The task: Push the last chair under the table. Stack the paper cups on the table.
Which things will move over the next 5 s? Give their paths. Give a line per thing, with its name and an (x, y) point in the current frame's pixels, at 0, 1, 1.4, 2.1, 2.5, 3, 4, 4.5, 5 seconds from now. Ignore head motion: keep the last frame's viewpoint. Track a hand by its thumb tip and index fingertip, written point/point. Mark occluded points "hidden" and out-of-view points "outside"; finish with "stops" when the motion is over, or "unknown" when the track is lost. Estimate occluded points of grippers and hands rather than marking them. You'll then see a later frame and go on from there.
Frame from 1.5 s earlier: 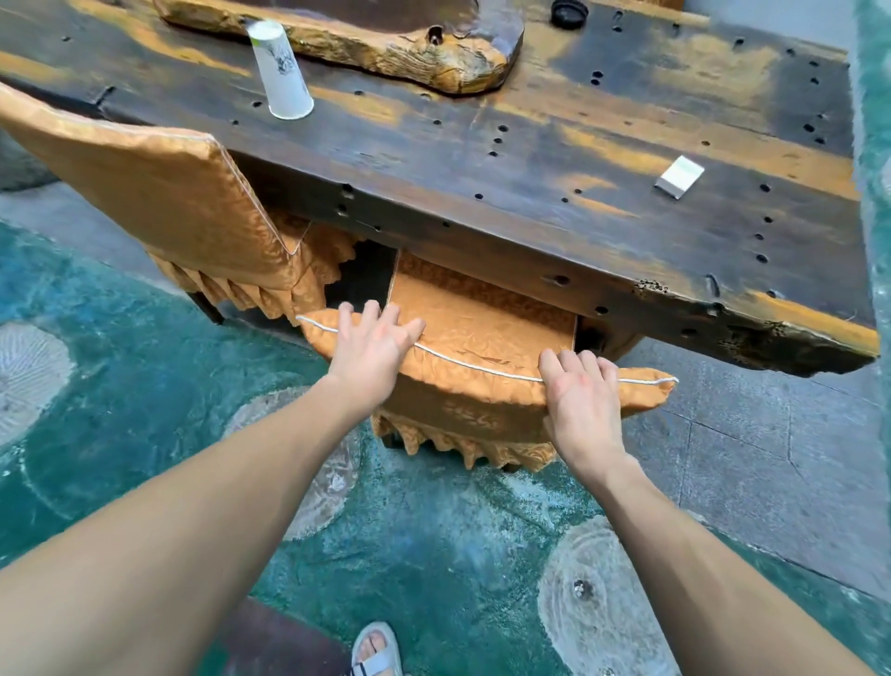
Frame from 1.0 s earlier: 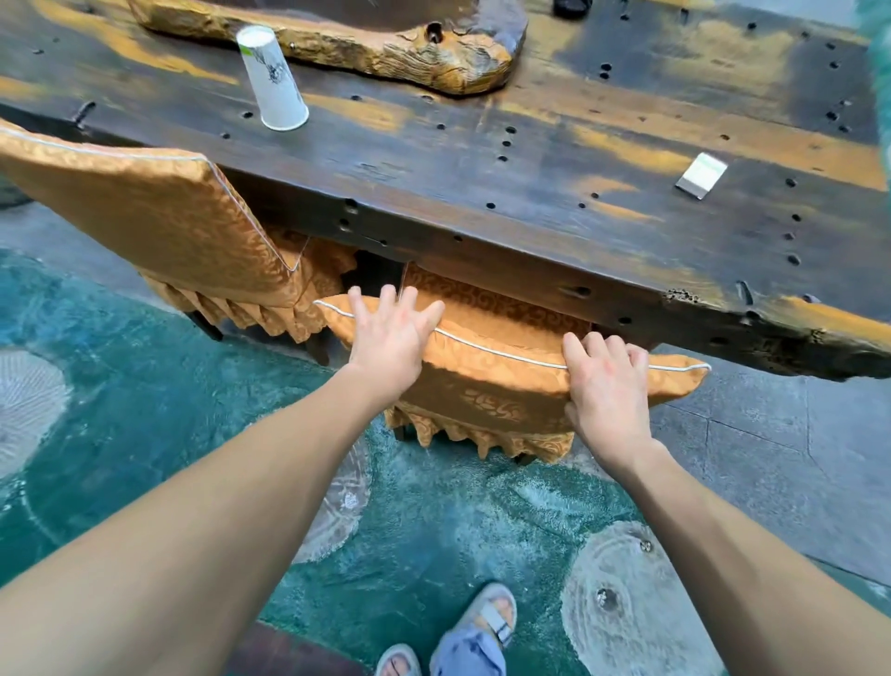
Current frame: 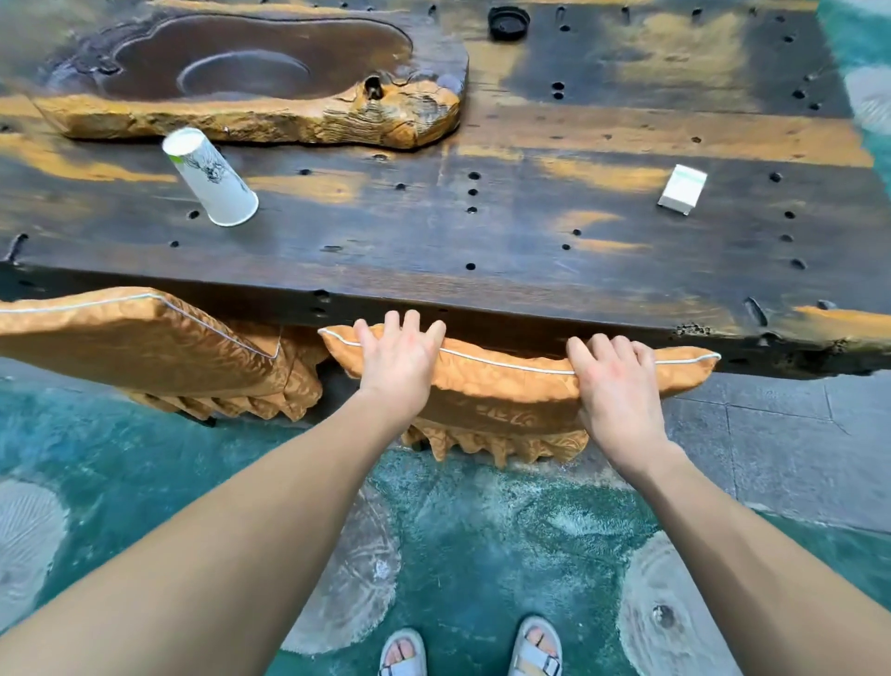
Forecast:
chair with orange cover: (508, 390) (502, 380) (470, 377) (435, 382) (435, 382) (435, 382) hidden hidden hidden
white paper cup: (212, 177) (212, 177) (212, 177) (212, 177) (212, 177) (203, 180) outside outside outside
left hand: (395, 369)/(429, 336) (404, 386)/(426, 338) (315, 401)/(340, 344) outside outside (56, 225)/(54, 225) outside outside outside
right hand: (602, 404)/(581, 364) (553, 410)/(557, 355) (500, 440)/(504, 384) (49, 299)/(57, 216) (83, 179)/(85, 125) (166, 162)/(153, 121) outside outside outside

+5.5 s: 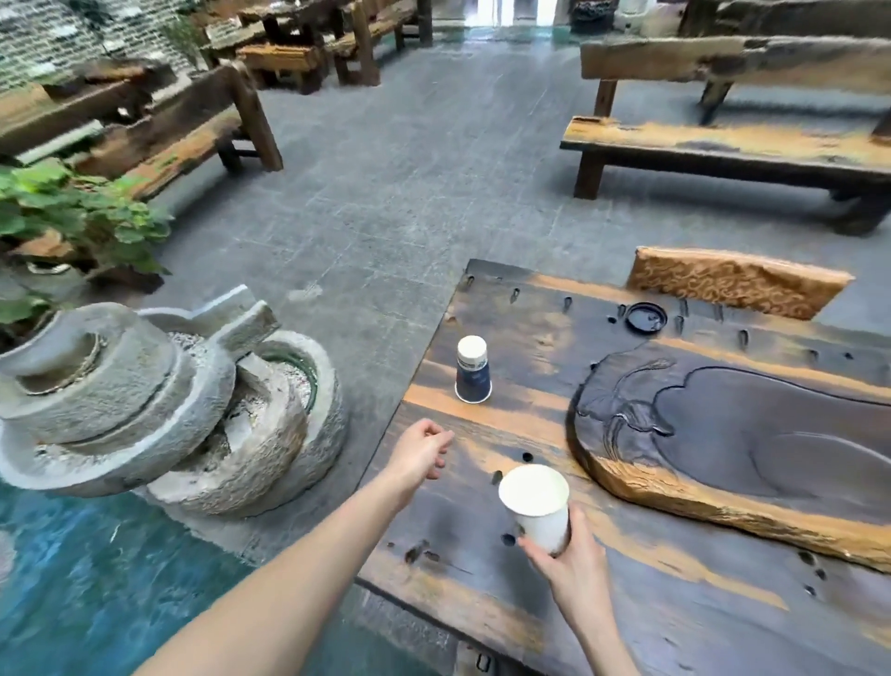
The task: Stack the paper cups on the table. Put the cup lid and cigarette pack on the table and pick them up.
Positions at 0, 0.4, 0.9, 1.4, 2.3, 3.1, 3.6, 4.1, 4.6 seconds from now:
white paper cup: (537, 507) (524, 494) (508, 473) (496, 493) (502, 518) (481, 423) (487, 432) (480, 413) (452, 338)
blue paper cup: (473, 372) (473, 372) (477, 371) (485, 381) (475, 428) (471, 440) (461, 438) (462, 411) (433, 355)
left hand: (450, 436)/(443, 440) (459, 396)/(445, 388) (471, 370)/(480, 327) (443, 359)/(461, 336) (449, 447)/(465, 408) (451, 439)/(480, 413) (447, 431)/(479, 402) (440, 354)/(461, 365) (435, 285)/(417, 322)
right hand: (520, 545)/(551, 504) (500, 523)/(537, 490) (472, 483)/(519, 462) (454, 481)/(505, 479) (465, 503)/(518, 504) (440, 396)/(495, 399) (483, 394)/(515, 397) (476, 404)/(477, 408) (457, 333)/(431, 343)

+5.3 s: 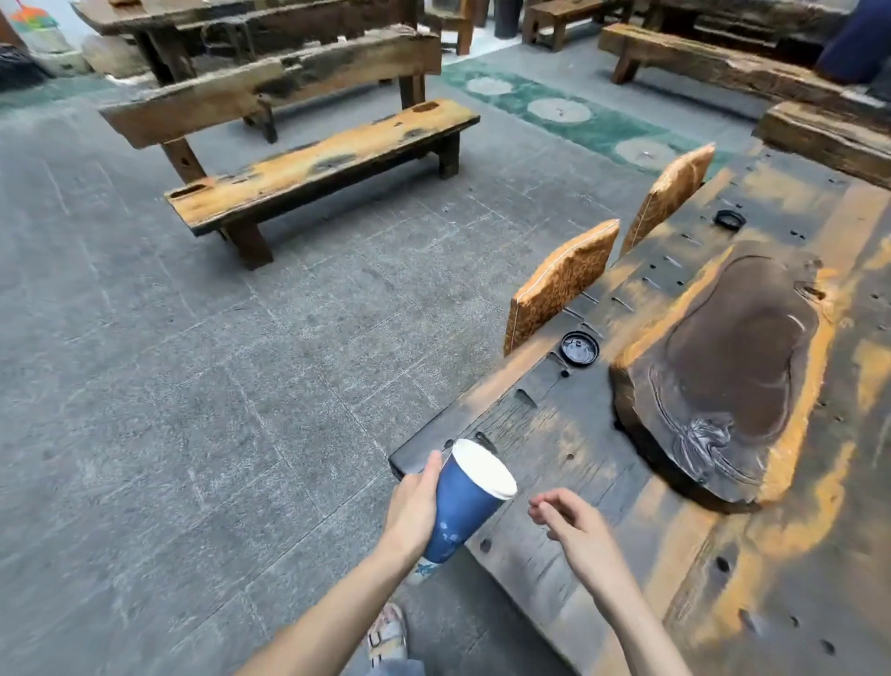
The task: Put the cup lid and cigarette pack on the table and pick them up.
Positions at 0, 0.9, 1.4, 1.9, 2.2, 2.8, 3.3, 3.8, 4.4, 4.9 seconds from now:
white paper cup: (483, 468) (527, 334) (573, 323) (555, 271) (568, 234) (595, 236) (620, 222) (629, 204) (642, 153) (674, 128)
blue paper cup: (458, 509) (499, 349) (537, 324) (540, 264) (534, 239) (562, 239) (587, 227) (595, 209) (611, 160) (646, 137)
black cup lid: (579, 348) (579, 348) (579, 348) (579, 348) (579, 348) (579, 349) (585, 343) (592, 321) (605, 238) (645, 216)
left hand: (434, 450)/(453, 491) (504, 307)/(498, 347) (549, 310)/(551, 324) (524, 275)/(565, 262) (543, 242)/(573, 229) (573, 241)/(595, 231) (600, 230)/(619, 218) (609, 207)/(627, 204) (623, 156)/(640, 154) (657, 132)/(672, 130)
right hand: (538, 509)/(529, 513) (527, 317)/(528, 316) (566, 322)/(575, 326) (568, 285)/(564, 287) (567, 311)/(563, 315) (575, 347)/(572, 368) (579, 347)/(574, 349) (581, 319)/(591, 332) (621, 230)/(618, 246) (655, 205)/(650, 221)

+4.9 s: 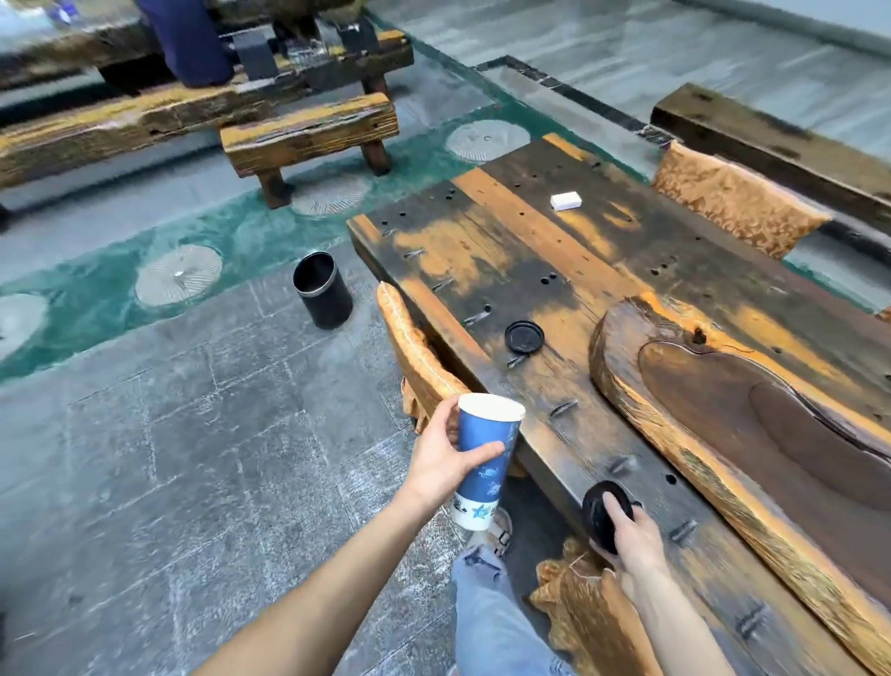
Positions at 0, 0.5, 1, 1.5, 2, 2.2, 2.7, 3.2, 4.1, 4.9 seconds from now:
white paper cup: (491, 407) (475, 304) (481, 272) (482, 283) (483, 283) (483, 283) (453, 253) (370, 203) (262, 134) (364, 74)
blue paper cup: (483, 466) (469, 341) (484, 297) (467, 298) (466, 296) (466, 297) (445, 272) (373, 228) (254, 153) (351, 89)
black cup lid: (607, 516) (564, 394) (543, 357) (524, 328) (522, 329) (522, 333) (521, 297) (435, 235) (294, 157) (372, 96)
black cup lid: (523, 337) (523, 337) (523, 337) (523, 337) (520, 340) (521, 343) (520, 308) (436, 243) (296, 162) (372, 101)
left hand: (504, 452)/(472, 402) (484, 337)/(459, 291) (486, 299)/(474, 266) (479, 305)/(475, 272) (482, 304)/(476, 272) (482, 305)/(476, 274) (459, 280)/(447, 247) (378, 234)/(363, 191) (263, 161)/(257, 127) (352, 93)/(365, 70)
right hand: (605, 496)/(606, 503) (569, 383)/(572, 392) (549, 371)/(558, 370) (531, 341)/(545, 343) (528, 342)/(551, 338) (528, 343)/(548, 352) (532, 315)/(533, 305) (450, 249)/(448, 235) (314, 173)/(314, 159) (392, 125)/(399, 114)

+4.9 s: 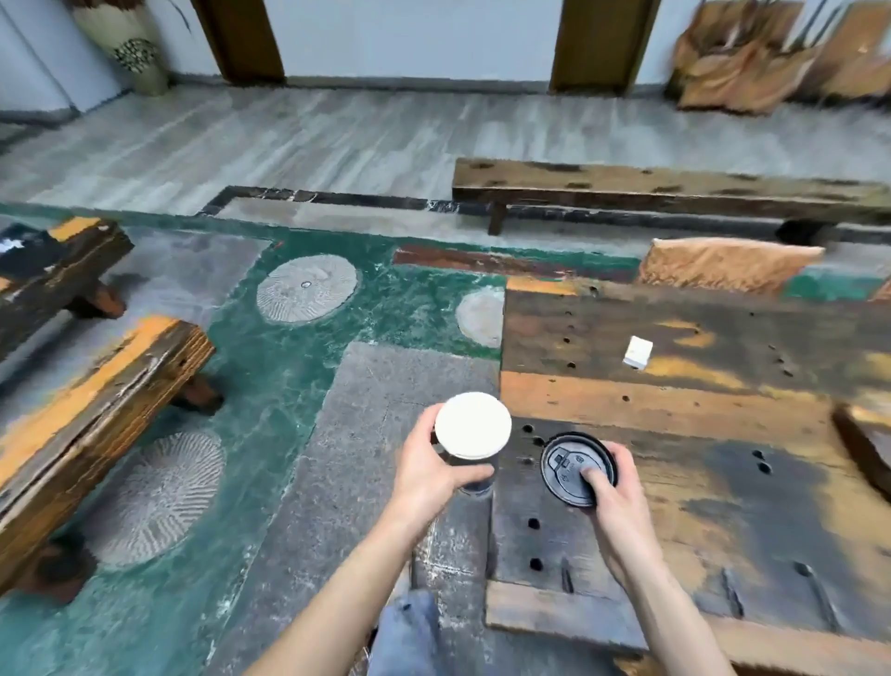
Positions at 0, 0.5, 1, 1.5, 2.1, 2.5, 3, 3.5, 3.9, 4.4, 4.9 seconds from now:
white paper cup: (472, 424) (469, 303) (500, 277) (547, 261) (598, 268) (612, 279) (605, 284) (606, 282) (605, 284) (605, 284) (599, 279)
blue paper cup: (473, 467) (453, 331) (484, 301) (532, 279) (581, 278) (592, 279) (590, 281) (591, 281) (590, 283) stops
black cup lid: (578, 470) (515, 351) (525, 313) (581, 300) (592, 310) (599, 307) (597, 302) (597, 302) (597, 302) (591, 318) (590, 309)
black cup lid: (575, 475) (515, 360) (525, 323) (577, 306) (588, 311) (596, 306) (595, 298) (595, 298) (595, 298) (588, 313) (588, 304)
white cigarette pack: (638, 351) (638, 351) (638, 351) (638, 351) (638, 351) (638, 351) (640, 348) (603, 349) (588, 343) (583, 355) (604, 355)
left hand: (491, 476)/(460, 413) (463, 336)/(467, 294) (492, 305)/(497, 272) (536, 283)/(546, 256) (579, 282)/(603, 261) (591, 290)/(617, 273) (588, 293)/(613, 274) (587, 293)/(612, 273) (587, 293)/(611, 275) (585, 293)/(611, 274) (576, 286)/(605, 271)
right hand: (583, 470)/(583, 446) (544, 396)/(551, 381) (553, 376)/(561, 361) (591, 357)/(600, 355) (586, 360)/(599, 368) (592, 353)/(605, 366) (625, 346)/(646, 357) (587, 342)/(600, 357) (591, 338)/(594, 358) (586, 366)/(587, 365) (574, 358)/(602, 355)

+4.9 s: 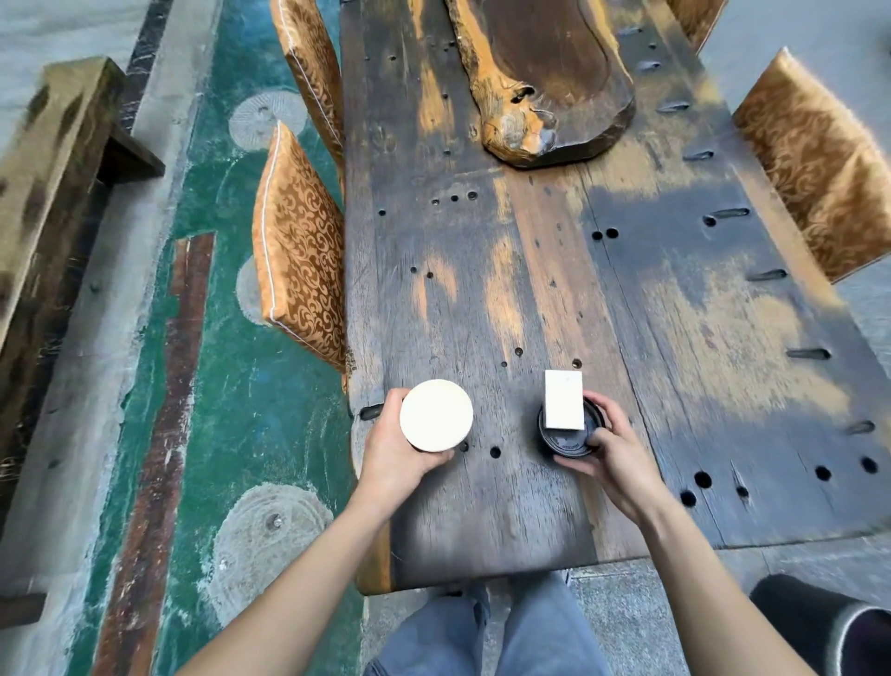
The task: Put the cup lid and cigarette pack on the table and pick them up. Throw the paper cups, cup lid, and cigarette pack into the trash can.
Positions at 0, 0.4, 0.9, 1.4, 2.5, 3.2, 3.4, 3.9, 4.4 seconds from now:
white paper cup: (436, 414) (465, 416) (742, 578) outside outside outside outside outside outside
blue paper cup: (436, 442) (463, 447) (724, 622) outside outside outside outside outside outside
black cup lid: (571, 431) (610, 456) outside hidden outside outside outside outside outside
black cup lid: (568, 438) (606, 463) outside hidden outside outside outside outside outside
white cigarette pack: (564, 399) (613, 432) outside outside outside outside outside outside outside
left hand: (453, 456)/(421, 405) (484, 460)/(451, 401) (753, 648)/(740, 558) outside outside outside outside outside outside
right hand: (587, 445)/(576, 402) (596, 431)/(607, 412) outside outside outside outside outside outside outside

